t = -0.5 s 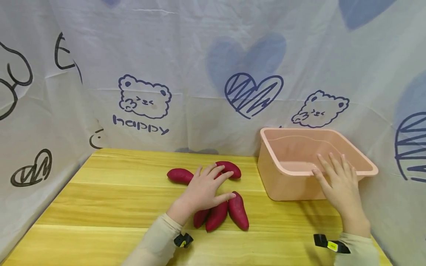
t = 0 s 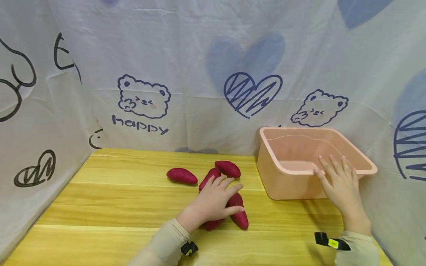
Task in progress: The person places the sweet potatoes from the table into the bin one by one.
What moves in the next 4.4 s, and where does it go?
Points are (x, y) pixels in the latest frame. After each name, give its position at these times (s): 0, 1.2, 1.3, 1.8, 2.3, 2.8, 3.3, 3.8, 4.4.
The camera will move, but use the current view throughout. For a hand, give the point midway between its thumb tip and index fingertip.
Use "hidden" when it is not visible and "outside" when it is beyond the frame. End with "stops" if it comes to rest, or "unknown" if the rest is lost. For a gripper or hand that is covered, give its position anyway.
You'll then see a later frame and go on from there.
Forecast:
purple-red sweet potato: (238, 210) (239, 211) (239, 211) (239, 207) (243, 210) (244, 209) (245, 207) (245, 203) (241, 195)
left hand: (240, 193) (248, 202) (248, 202) (248, 204) (250, 207) (253, 206) (254, 204) (253, 199) (249, 191)

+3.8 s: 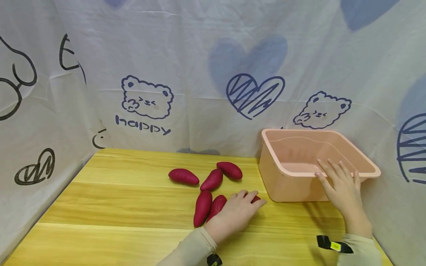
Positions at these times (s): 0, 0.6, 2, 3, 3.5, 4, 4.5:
purple-red sweet potato: (246, 205) (242, 196) (243, 179) (255, 159) (266, 152) (277, 144) (288, 139)
left hand: (255, 200) (251, 192) (252, 178) (262, 157) (273, 151) (282, 143) (294, 138)

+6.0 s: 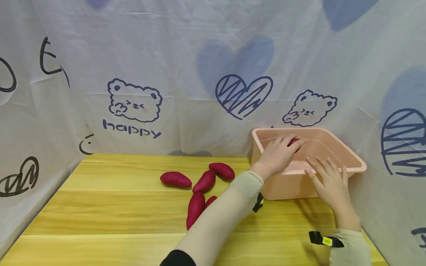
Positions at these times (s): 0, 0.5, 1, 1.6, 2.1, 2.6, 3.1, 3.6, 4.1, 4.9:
purple-red sweet potato: (287, 146) (287, 148) (287, 149) (305, 167) stops
left hand: (294, 145) (292, 147) (293, 148) (292, 149) (292, 149) (289, 146) (284, 148) (275, 150) (268, 158) (251, 178)

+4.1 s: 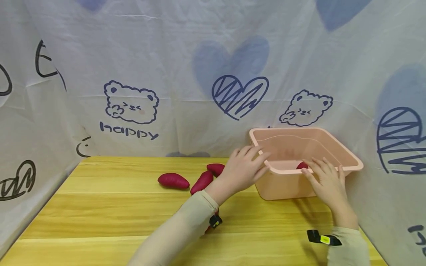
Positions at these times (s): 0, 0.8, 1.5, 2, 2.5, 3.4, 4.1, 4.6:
left hand: (265, 158) (248, 178) (243, 198) (236, 205) (232, 210) (228, 212) (223, 209) (221, 207)

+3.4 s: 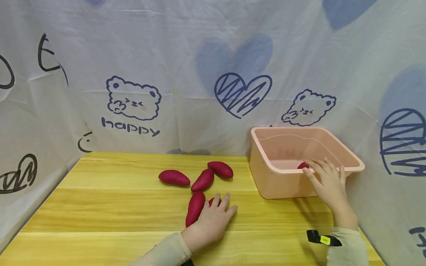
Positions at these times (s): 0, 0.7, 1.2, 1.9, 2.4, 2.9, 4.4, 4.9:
purple-red sweet potato: (209, 211) (209, 209) (212, 207) (215, 204) (215, 200) (214, 196) (224, 174) (231, 159)
left hand: (228, 210) (223, 207) (221, 205) (226, 198) (225, 195) (225, 192) (235, 173) (244, 160)

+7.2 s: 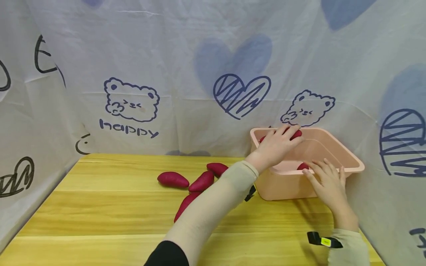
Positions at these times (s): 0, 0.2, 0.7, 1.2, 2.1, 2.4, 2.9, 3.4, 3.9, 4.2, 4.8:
purple-red sweet potato: (281, 137) (282, 141) (282, 145) (283, 146) hidden hidden hidden (274, 162) stops
left hand: (291, 141) (292, 145) (291, 150) (291, 150) (291, 149) (290, 149) (286, 148) (282, 147) (279, 146) (273, 148) (261, 153)

